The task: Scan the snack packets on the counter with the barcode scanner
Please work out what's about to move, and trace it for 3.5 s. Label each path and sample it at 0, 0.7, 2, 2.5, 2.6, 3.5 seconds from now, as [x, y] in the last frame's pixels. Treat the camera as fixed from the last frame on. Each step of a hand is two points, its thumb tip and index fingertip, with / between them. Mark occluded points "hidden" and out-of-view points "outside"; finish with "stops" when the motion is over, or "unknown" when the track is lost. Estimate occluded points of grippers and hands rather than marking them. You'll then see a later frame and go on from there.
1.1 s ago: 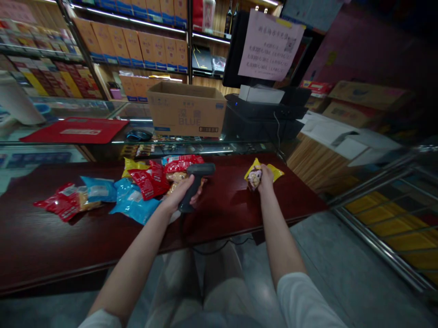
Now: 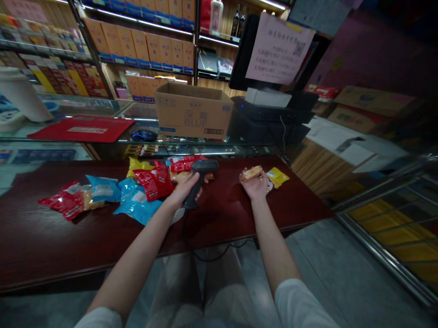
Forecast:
black barcode scanner: [198, 177] [216, 189] [181, 171] [200, 179] [203, 180] [167, 166]
red snack packet: [195, 160] [195, 160] hidden [235, 161] [233, 161] [252, 173]
left hand: [200, 172]/[206, 180] [219, 187]/[222, 194] [182, 164]/[192, 172] [201, 173]/[209, 182] [203, 175]/[210, 184] [164, 158]/[172, 170]
right hand: [258, 170]/[255, 169] [247, 174]/[242, 167] unknown

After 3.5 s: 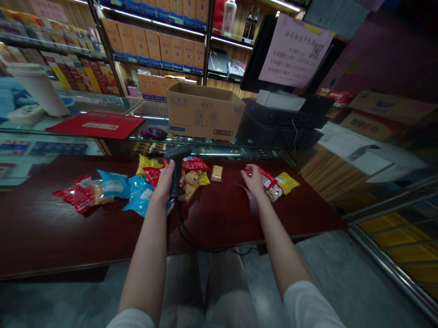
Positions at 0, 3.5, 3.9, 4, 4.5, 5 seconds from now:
black barcode scanner: [177, 166] [196, 177] [209, 181] [211, 182] [205, 179] [194, 174]
red snack packet: [196, 165] [219, 178] [249, 175] [251, 175] [271, 173] [274, 177]
yellow snack packet: [203, 179] [203, 179] [203, 179] [203, 179] [203, 179] [214, 177]
left hand: [175, 157]/[181, 169] [196, 167]/[207, 175] [210, 175]/[216, 186] [213, 177]/[218, 188] [207, 172]/[212, 182] [196, 165]/[203, 176]
right hand: [242, 172]/[246, 167] [222, 173]/[223, 173] [247, 169]/[250, 169] [248, 169]/[250, 168] [267, 166]/[271, 163] [223, 174]/[229, 169]

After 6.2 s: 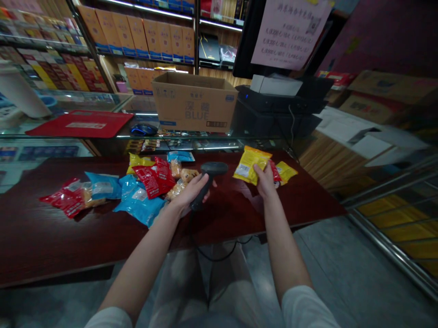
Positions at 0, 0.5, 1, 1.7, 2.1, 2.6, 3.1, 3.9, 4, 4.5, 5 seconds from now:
black barcode scanner: [207, 179] [177, 165] [177, 165] [207, 178] [197, 176] [186, 168] [188, 168] [197, 177] [197, 176] [200, 179] [165, 163]
yellow snack packet: [252, 165] [279, 163] [292, 180] stops
clear-wrapped biscuit: [188, 175] [188, 175] [206, 169] [234, 172] [250, 166] [269, 182] [290, 200] stops
clear-wrapped biscuit: [176, 190] [176, 190] [176, 190] [176, 190] [176, 190] [176, 190] [211, 177] [226, 170] [228, 169] [227, 172] [276, 167]
left hand: [209, 173]/[214, 184] [175, 156]/[187, 168] [175, 156]/[188, 167] [209, 174]/[214, 182] [197, 168]/[204, 178] [185, 156]/[195, 164] [189, 160]/[199, 173] [199, 172]/[203, 180] [198, 171]/[205, 180] [200, 173]/[205, 183] [164, 156]/[175, 164]
right hand: [256, 163]/[260, 158] [269, 162]/[272, 155] [207, 172]/[207, 173] [238, 176]/[231, 169] [249, 170]/[251, 161] [263, 168]/[268, 160] [212, 178]/[221, 173] [229, 172]/[236, 163] [231, 173]/[238, 163] [229, 174]/[236, 163] [281, 161]/[288, 152]

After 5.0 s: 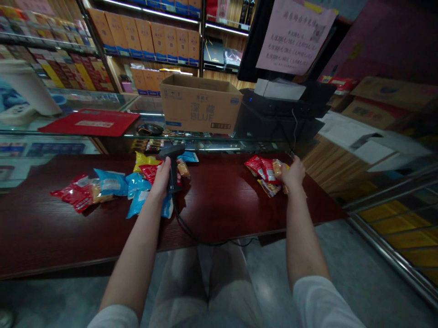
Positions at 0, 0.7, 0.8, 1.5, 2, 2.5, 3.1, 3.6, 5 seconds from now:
black barcode scanner: [171, 162] [180, 165] [178, 165] [198, 174] [179, 168] [196, 179] [182, 168] [202, 178] [173, 165]
clear-wrapped biscuit: [279, 169] [284, 182] [284, 182] [284, 182] [284, 182] [284, 182] [284, 182] [284, 182] hidden
clear-wrapped biscuit: [183, 169] [202, 170] [202, 170] [228, 165] [262, 162] [270, 181] [280, 205] stops
red snack packet: [177, 171] [177, 171] [177, 171] [177, 171] [177, 171] [206, 184] [224, 173] [232, 167] [289, 176]
left hand: [170, 155]/[180, 164] [178, 157]/[190, 165] [175, 157]/[188, 164] [201, 172]/[204, 180] [185, 161]/[185, 169] [200, 170]/[199, 179] [180, 158]/[193, 167] [203, 173]/[208, 180] [168, 156]/[183, 165]
right hand: [283, 163]/[290, 155] [200, 177]/[208, 166] [201, 178]/[207, 169] [223, 175]/[231, 163] [254, 171]/[265, 161] [256, 176]/[262, 166] [229, 181]/[231, 179] [234, 180]/[234, 178] [197, 159]/[203, 161]

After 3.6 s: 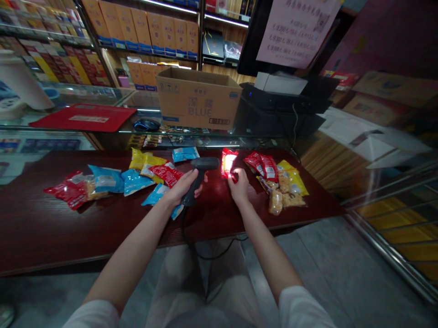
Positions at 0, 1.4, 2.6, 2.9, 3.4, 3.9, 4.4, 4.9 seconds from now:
black barcode scanner: [199, 174] [170, 161] [202, 178] [171, 160] [181, 167] [187, 162] [200, 170] [198, 171]
red snack packet: [229, 163] [291, 175] stops
blue snack packet: [185, 154] [186, 153] [234, 166] [264, 155] [288, 166] stops
red snack packet: [166, 174] [166, 174] [166, 174] [166, 174] [195, 178] [216, 171] [227, 160] [228, 160]
left hand: [200, 169]/[206, 177] [164, 152]/[180, 162] [205, 173]/[206, 183] [175, 154]/[178, 163] [182, 157]/[186, 169] [186, 154]/[200, 165] [199, 165]/[207, 174] [196, 166]/[206, 173]
right hand: [232, 176]/[232, 174] [195, 156]/[201, 157] [246, 161]/[248, 165] [278, 148]/[281, 150] [276, 153]/[281, 148] [219, 175]/[225, 172] [228, 169]/[234, 168] [230, 170]/[234, 168]

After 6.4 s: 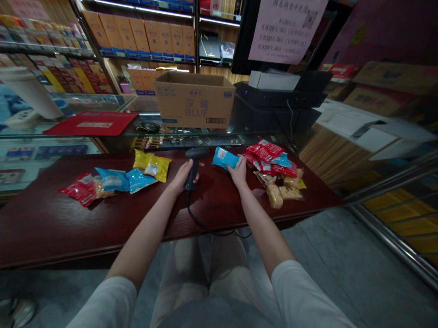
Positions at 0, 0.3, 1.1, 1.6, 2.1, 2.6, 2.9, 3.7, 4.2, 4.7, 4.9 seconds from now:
black barcode scanner: [194, 164] [199, 167] [182, 164] [190, 169] [185, 167] [152, 148] [157, 148] [199, 153] [210, 168] [213, 172] [209, 171]
blue snack packet: [226, 159] [223, 159] [249, 147] [266, 146] [266, 145] [266, 145] [266, 145] [266, 145] [266, 145] [266, 145] hidden
yellow snack packet: [157, 167] [157, 167] [157, 167] [157, 167] [157, 167] [157, 167] [157, 167] [214, 169] [245, 154] [244, 155] [255, 148]
blue snack packet: [140, 180] [140, 180] [140, 180] [140, 180] [140, 180] [140, 180] [140, 180] [190, 181] [187, 176] stops
blue snack packet: [112, 179] [112, 179] [112, 179] [112, 179] [112, 179] [112, 179] [112, 179] [167, 173] [170, 180] stops
left hand: [193, 159]/[201, 165] [199, 163]/[205, 168] [185, 161]/[189, 164] [192, 164]/[196, 169] [186, 162]/[192, 168] [155, 148]/[159, 149] [157, 147]/[163, 150] [203, 149]/[206, 153] [214, 163]/[218, 170] [218, 168]/[219, 175] [212, 166]/[217, 172]
right hand: [227, 166]/[236, 156] [225, 167]/[233, 158] [252, 154]/[267, 139] [267, 153]/[273, 142] [221, 170]/[221, 165] [220, 175]/[219, 169] [218, 175]/[217, 168] [214, 178]/[221, 166] [240, 165]/[248, 155] [238, 167]/[244, 156] [252, 161]/[260, 153]

